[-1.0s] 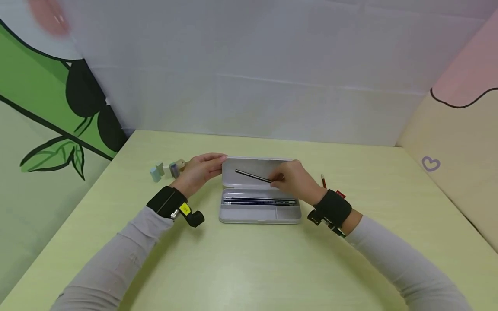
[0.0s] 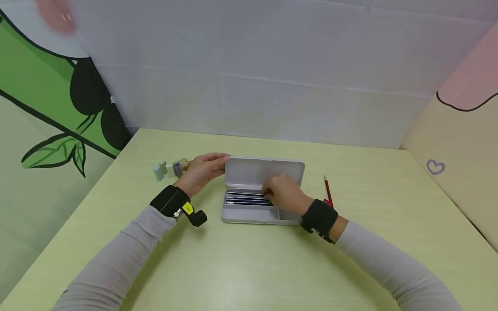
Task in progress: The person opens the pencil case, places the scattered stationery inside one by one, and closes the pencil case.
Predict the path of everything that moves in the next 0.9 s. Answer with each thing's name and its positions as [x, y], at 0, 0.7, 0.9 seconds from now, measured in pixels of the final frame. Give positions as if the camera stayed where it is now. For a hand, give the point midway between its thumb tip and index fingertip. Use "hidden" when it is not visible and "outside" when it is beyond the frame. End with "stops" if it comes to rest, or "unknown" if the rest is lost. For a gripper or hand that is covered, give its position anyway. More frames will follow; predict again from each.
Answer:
right hand: [257, 195] [275, 195] unknown

